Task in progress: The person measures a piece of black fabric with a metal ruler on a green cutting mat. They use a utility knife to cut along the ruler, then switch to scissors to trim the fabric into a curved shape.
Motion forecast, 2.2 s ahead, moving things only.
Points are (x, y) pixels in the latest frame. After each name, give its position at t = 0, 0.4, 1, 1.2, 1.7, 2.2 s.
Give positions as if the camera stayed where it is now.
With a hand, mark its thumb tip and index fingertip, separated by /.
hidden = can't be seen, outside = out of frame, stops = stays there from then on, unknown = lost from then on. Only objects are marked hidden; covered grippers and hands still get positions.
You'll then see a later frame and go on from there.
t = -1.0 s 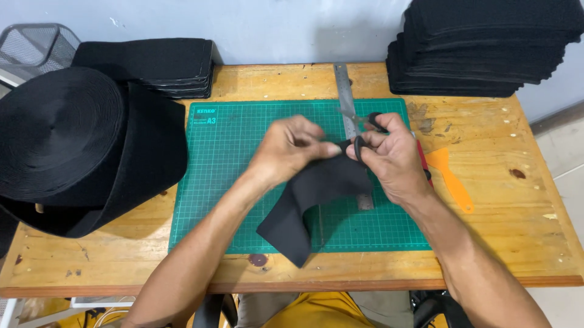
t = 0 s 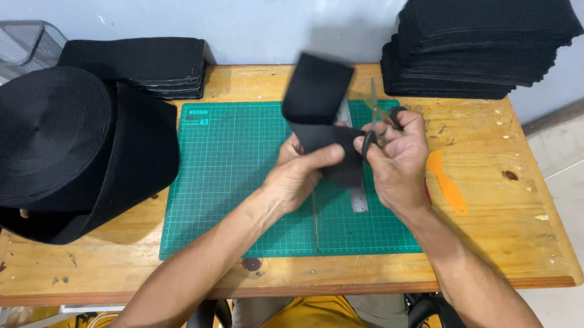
black fabric strip: (318, 128) (314, 135) (308, 133) (311, 132) (290, 125) (258, 101)
black-handled scissors: (378, 118) (370, 120) (369, 120) (374, 118) (364, 121) (341, 149)
left hand: (345, 151)/(335, 126) (341, 142)/(335, 128) (348, 149)/(339, 130) (344, 144)/(335, 125) (336, 141)/(319, 124) (308, 116)/(290, 100)
right hand: (359, 136)/(390, 117) (353, 140)/(381, 118) (353, 141)/(378, 120) (355, 139)/(380, 120) (346, 144)/(366, 128) (332, 165)/(342, 176)

